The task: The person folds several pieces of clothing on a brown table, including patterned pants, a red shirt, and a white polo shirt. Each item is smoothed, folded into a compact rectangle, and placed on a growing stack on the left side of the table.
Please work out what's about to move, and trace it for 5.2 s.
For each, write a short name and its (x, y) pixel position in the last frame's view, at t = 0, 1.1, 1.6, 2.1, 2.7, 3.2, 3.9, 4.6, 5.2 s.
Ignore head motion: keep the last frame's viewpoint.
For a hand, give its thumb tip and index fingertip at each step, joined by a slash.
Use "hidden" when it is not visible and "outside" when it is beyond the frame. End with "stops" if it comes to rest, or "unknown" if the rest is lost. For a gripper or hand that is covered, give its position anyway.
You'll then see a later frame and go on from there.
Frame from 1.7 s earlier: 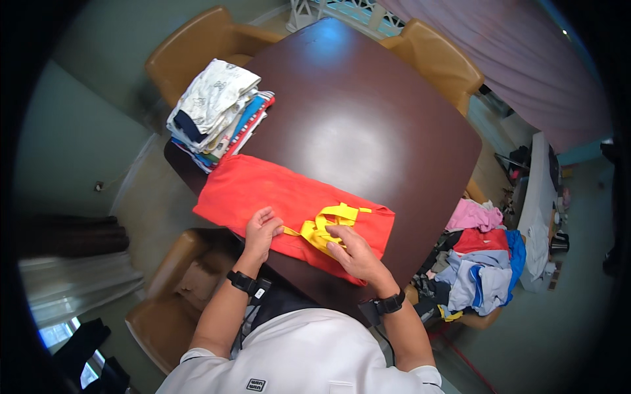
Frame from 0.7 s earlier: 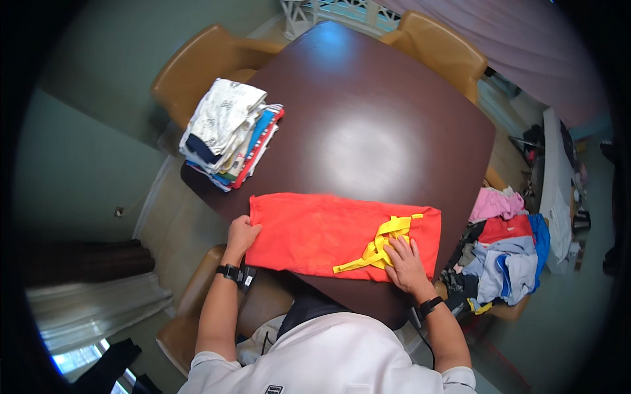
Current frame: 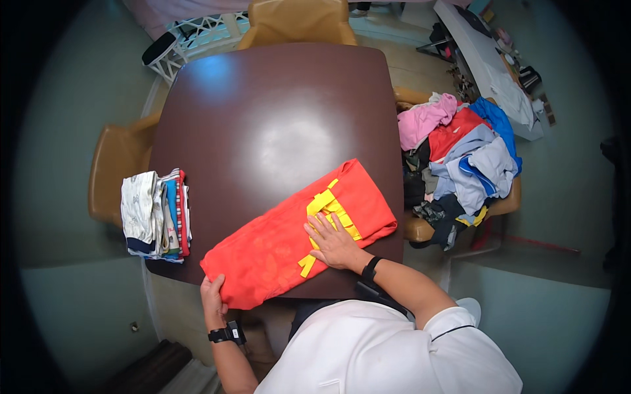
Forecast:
red garment with yellow straps: (299, 234) (297, 238) (300, 238) (299, 238) (293, 240) (277, 247) (277, 251) (277, 248) (296, 233)
left hand: (223, 275)/(222, 266) (258, 269)/(250, 261) (327, 255)/(317, 243) (304, 251)/(297, 245) (350, 257)/(334, 229) (291, 274)/(285, 266) (277, 262)/(268, 262) (235, 289)/(231, 286) (329, 256)/(328, 243)
right hand: (311, 253)/(307, 225) (368, 200)/(366, 193) (370, 198)/(368, 192) (373, 200)/(372, 194) (345, 212)/(345, 205) (289, 261)/(291, 248) (317, 240)/(313, 229) (293, 266)/(280, 245) (329, 236)/(326, 232)

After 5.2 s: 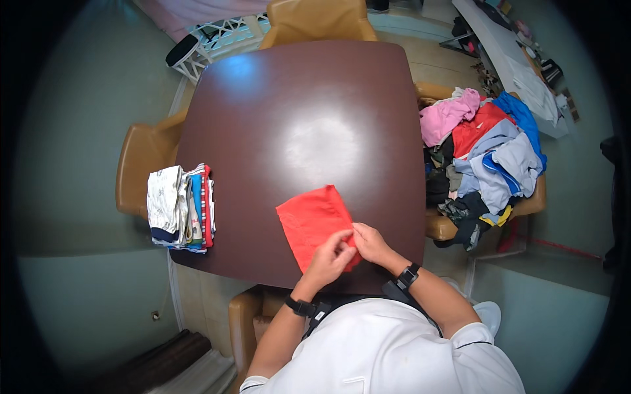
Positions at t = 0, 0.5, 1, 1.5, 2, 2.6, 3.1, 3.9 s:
red garment with yellow straps: (317, 227) (314, 229) (305, 227) (303, 227) (307, 238) (304, 242) (245, 241) (163, 204)
left hand: (347, 250)/(347, 238) (341, 260)/(328, 236) (296, 252)/(292, 227) (289, 238)/(281, 239) (291, 251)/(295, 243) (298, 255)/(302, 246) (256, 238)/(251, 224) (145, 213)/(149, 203)
right hand: (350, 231)/(347, 228) (323, 239)/(318, 215) (343, 238)/(351, 221) (335, 220)/(349, 212) (344, 228)/(340, 226) (338, 262)/(337, 268) (351, 257)/(352, 264) (352, 253)/(353, 265)

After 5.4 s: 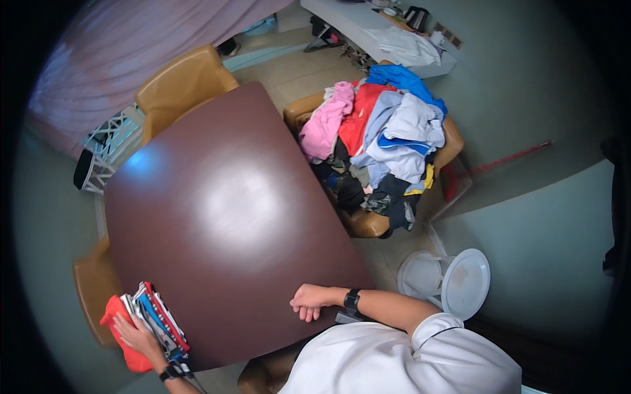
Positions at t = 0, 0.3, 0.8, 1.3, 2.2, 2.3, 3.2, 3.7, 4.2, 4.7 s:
white polo shirt with blue collar: (407, 135) (407, 135) (407, 135) (412, 133) (447, 105) (449, 106) (458, 142) (461, 154) (285, 252) (244, 262)
left hand: (136, 314)/(121, 310) (264, 284)/(242, 271) (302, 261)/(284, 243) unknown
right hand: (293, 302)/(298, 311) (296, 296)/(299, 303) (373, 179)/(370, 181) (414, 153)/(409, 156) (495, 80)/(488, 75) (502, 73)/(498, 78) (473, 77)/(452, 72) (454, 79)/(460, 92) (243, 130)/(240, 139) (273, 275)/(266, 270)

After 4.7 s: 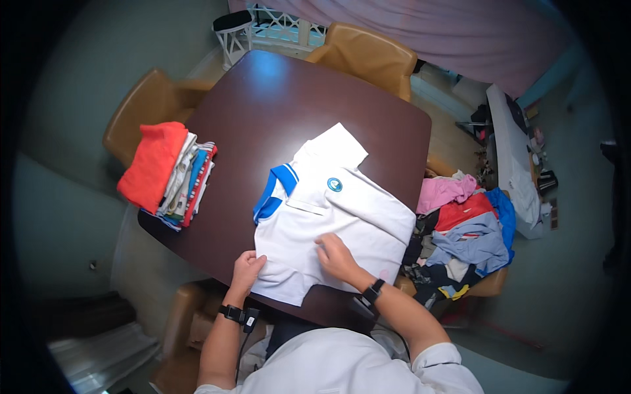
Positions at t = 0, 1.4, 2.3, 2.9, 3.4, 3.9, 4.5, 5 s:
white polo shirt with blue collar: (330, 222) (313, 224) (307, 215) (326, 208) (330, 205) (330, 203) (327, 204) (332, 200)
left hand: (265, 257)/(263, 255) (273, 227)/(270, 201) (272, 234)/(265, 209) (304, 163)/(303, 147) (296, 156)/(298, 151) (302, 142)/(294, 141) (291, 132)/(293, 127) (293, 139)/(301, 141)
right hand: (321, 249)/(319, 241) (373, 272)/(381, 265) (348, 201)/(359, 180) (379, 205)/(395, 194) stops

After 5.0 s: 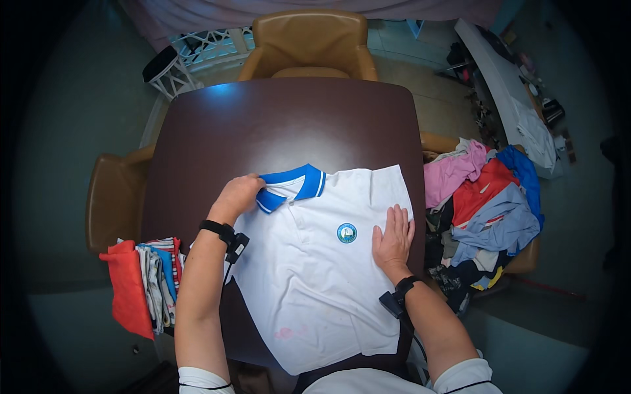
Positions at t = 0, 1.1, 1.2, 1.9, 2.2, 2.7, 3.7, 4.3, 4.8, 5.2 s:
left hand: (251, 192)/(261, 189) (312, 214)/(302, 182) (311, 207)/(303, 176) (238, 244)/(220, 225) (235, 261)/(217, 240) (240, 263)/(222, 243) (297, 266)/(283, 244) stops
right hand: (376, 230)/(392, 209) (373, 230)/(391, 207) (372, 229)/(392, 206) (373, 225)/(396, 204) (382, 239)/(410, 219) unknown

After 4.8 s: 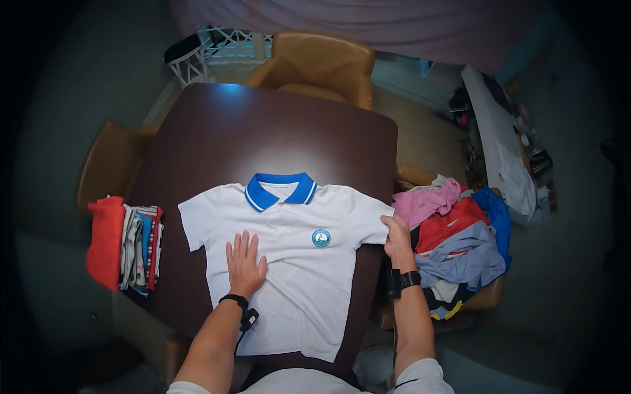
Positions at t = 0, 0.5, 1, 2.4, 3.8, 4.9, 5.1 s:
white polo shirt with blue collar: (284, 262) (281, 264) (282, 266) (280, 275) stops
left hand: (262, 260)/(255, 238) (263, 259)/(255, 237) (265, 259)/(257, 236) (243, 348)/(242, 347) (198, 209)/(202, 208) (250, 245)/(249, 226) (228, 251)/(227, 236)
right hand: (381, 216)/(379, 211) (338, 210)/(345, 200) (345, 243)/(350, 225) (345, 355)/(345, 354) (316, 307)/(321, 312) stops

